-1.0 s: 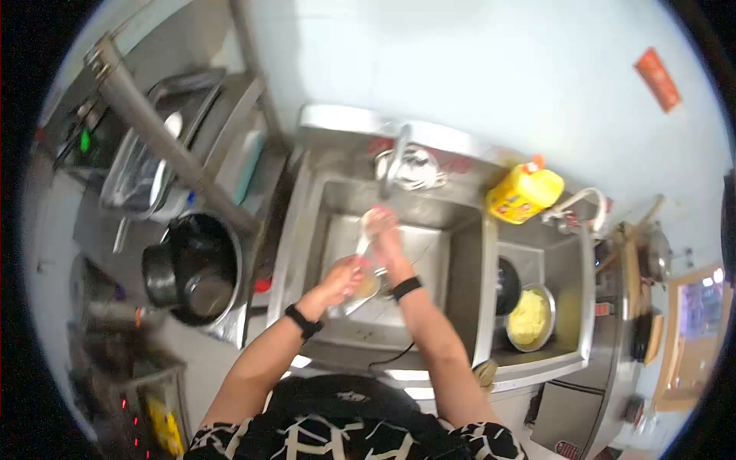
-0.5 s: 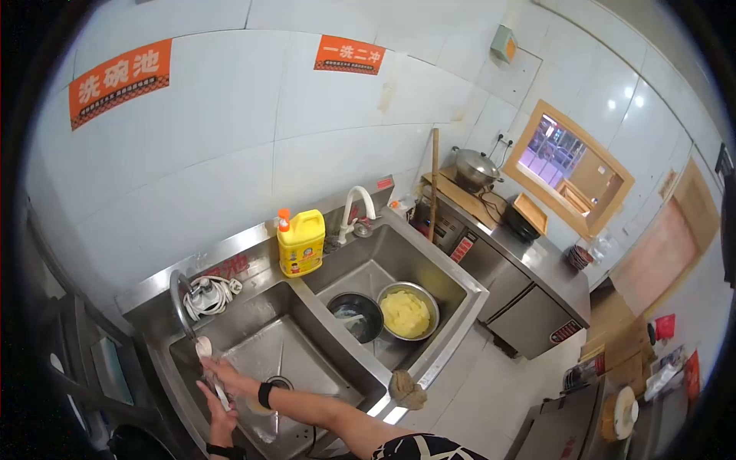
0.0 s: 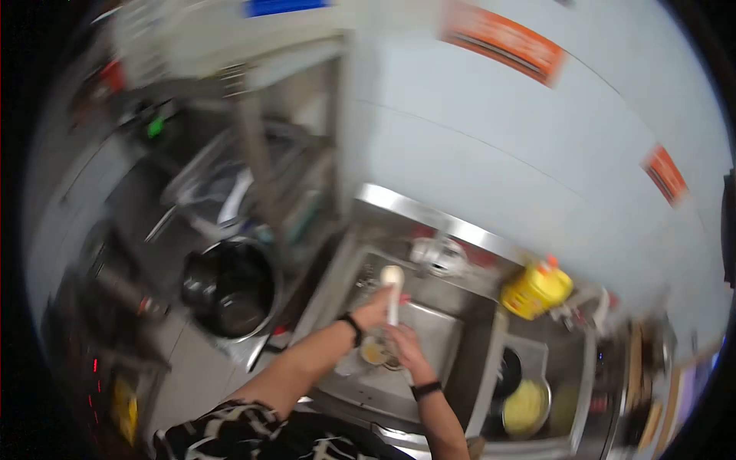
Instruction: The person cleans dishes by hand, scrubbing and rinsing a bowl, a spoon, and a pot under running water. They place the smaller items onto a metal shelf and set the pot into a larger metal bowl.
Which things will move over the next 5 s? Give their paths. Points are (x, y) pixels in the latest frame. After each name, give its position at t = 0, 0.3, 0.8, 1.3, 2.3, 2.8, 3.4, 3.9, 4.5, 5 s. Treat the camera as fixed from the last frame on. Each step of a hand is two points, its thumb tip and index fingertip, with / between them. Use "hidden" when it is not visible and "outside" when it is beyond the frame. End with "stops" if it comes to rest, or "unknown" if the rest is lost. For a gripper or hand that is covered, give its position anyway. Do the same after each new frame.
cream-white plastic spoon: (393, 297) (378, 290) (206, 208) (250, 175) (246, 174) (246, 174) (246, 174) (246, 174) hidden hidden
small orange bowl with white interior: (374, 351) (374, 351) (374, 351) (374, 351) (374, 351) (374, 351) (382, 340) (399, 295) (392, 292) (402, 304)
gray scouring pad: hidden (378, 354) (397, 385) (404, 391) (388, 319) (394, 365) (402, 337) (411, 307) (412, 316) (414, 325)
left hand: (396, 303)/(401, 298) (376, 304)/(377, 295) (200, 249)/(195, 221) (244, 196)/(240, 187) (392, 389)/(396, 379) (355, 355)/(358, 353) (368, 343)/(374, 338) (392, 317)/(400, 312) (388, 305)/(394, 300) (390, 286)/(396, 288)
right hand: (388, 328)/(384, 326) (379, 341)/(379, 338) (398, 380)/(398, 373) (411, 385)/(413, 381) (383, 312)/(390, 303) (387, 369)/(391, 368) (392, 342)/(396, 347) (405, 310)/(410, 306) (398, 303)/(404, 293) (425, 293)/(408, 296)

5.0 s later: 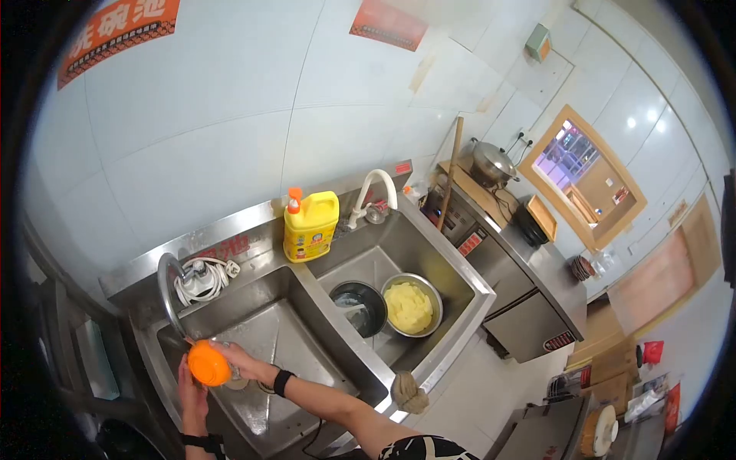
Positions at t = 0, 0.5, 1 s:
gray scouring pad: (233, 371) (212, 368) (218, 381)
left hand: (184, 362)/(192, 354) (200, 373)/(209, 370) (190, 365)/(191, 355)
right hand: (210, 340)/(206, 352) (212, 371)/(209, 358) (222, 384)/(211, 383)

